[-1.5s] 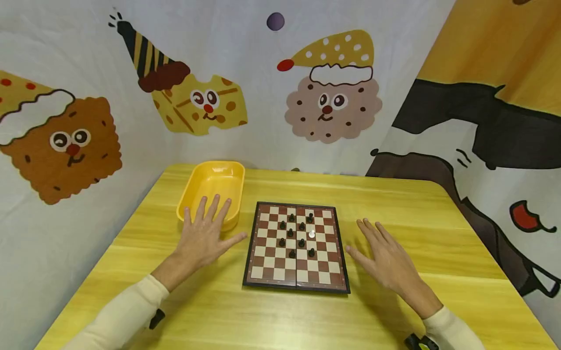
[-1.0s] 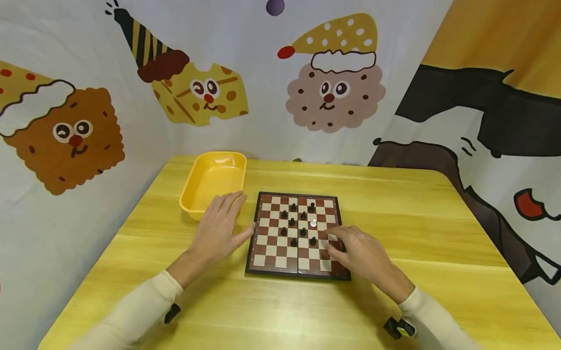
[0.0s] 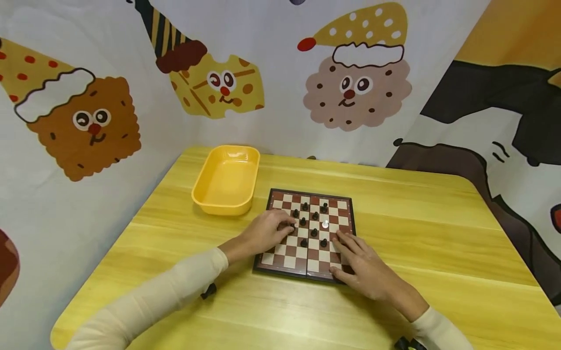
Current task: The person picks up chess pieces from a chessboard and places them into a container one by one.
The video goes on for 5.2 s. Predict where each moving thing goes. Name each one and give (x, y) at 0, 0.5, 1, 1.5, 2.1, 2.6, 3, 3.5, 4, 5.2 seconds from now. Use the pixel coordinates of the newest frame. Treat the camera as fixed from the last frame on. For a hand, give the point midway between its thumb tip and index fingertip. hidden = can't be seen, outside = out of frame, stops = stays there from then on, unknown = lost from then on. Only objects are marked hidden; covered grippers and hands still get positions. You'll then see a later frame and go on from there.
black chess pawn: (294, 228) (275, 200) (258, 188) (254, 189) (247, 189) (230, 189) (216, 189) stops
left hand: (297, 226) (277, 199) (261, 188) (256, 189) (249, 188) (250, 185) (284, 196) (298, 212) (301, 212) (292, 205)

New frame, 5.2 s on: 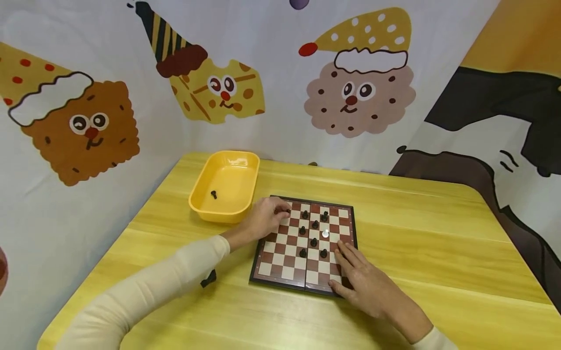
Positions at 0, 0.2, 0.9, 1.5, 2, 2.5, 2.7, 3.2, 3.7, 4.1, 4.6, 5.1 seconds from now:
black chess pawn: (288, 211) (287, 209) (285, 206) (285, 203) (285, 204) (282, 202) (282, 203) (277, 197) (269, 198) (262, 193) (251, 190) (246, 199)
left hand: (292, 213) (291, 210) (289, 207) (289, 203) (288, 204) (286, 203) (285, 204) (281, 197) (272, 197) (266, 191) (254, 189) (243, 186)

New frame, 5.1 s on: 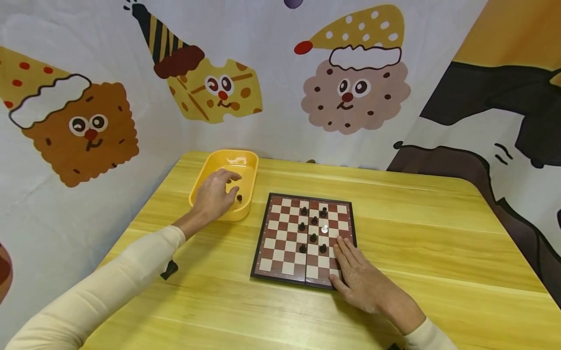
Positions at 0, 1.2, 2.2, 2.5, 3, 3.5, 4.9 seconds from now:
black chess pawn: (302, 227) (302, 227) (303, 223) (304, 221) (301, 219) (299, 219) (281, 206)
left hand: (242, 185) (299, 213) (307, 226) (307, 224) (305, 219) (302, 220) (285, 207)

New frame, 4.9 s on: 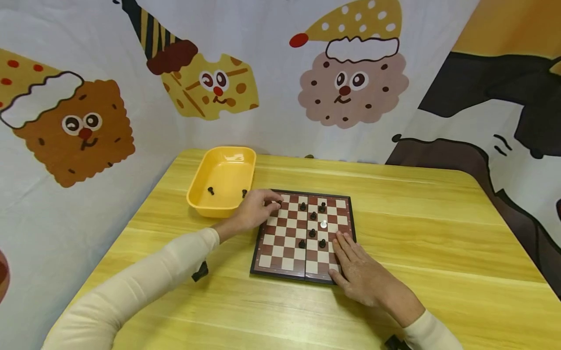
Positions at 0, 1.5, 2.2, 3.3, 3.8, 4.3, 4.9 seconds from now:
black chess pawn: (279, 202) (259, 191) (248, 185) (236, 187) (239, 188) stops
left hand: (283, 203) (262, 190) (249, 183) (237, 185) (248, 184) (299, 227) (307, 243)

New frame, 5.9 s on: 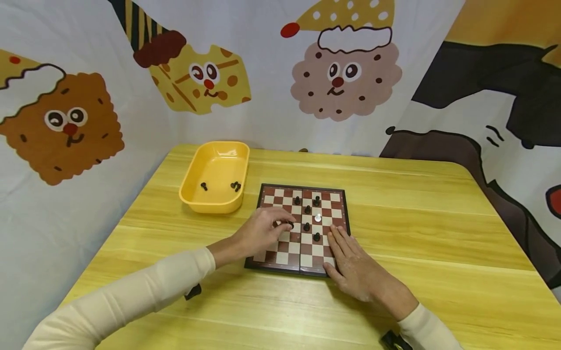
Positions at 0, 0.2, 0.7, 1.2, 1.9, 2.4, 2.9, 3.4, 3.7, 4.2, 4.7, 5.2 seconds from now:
black chess pawn: (290, 225) (290, 219) (281, 218) (273, 216) (268, 216) (260, 212) (257, 207) (252, 195) (252, 195) (247, 195) (240, 195) (233, 192)
left hand: (294, 226) (292, 222) (285, 218) (278, 216) (272, 217) (265, 210) (261, 206) (256, 193) (253, 193) (248, 190) (242, 189) (236, 188)

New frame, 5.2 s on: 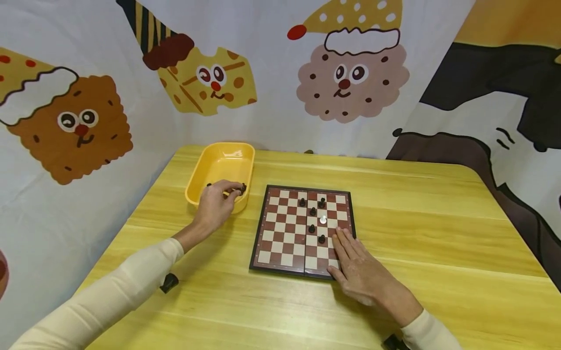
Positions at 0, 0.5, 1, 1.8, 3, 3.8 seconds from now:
black chess pawn: (239, 192) (232, 190) (238, 176) stops
black chess pawn: (302, 202) (302, 202) (302, 202) (302, 202) (303, 199) (298, 189)
left hand: (241, 189) (236, 188) (228, 176) (283, 207) (306, 197) (301, 189)

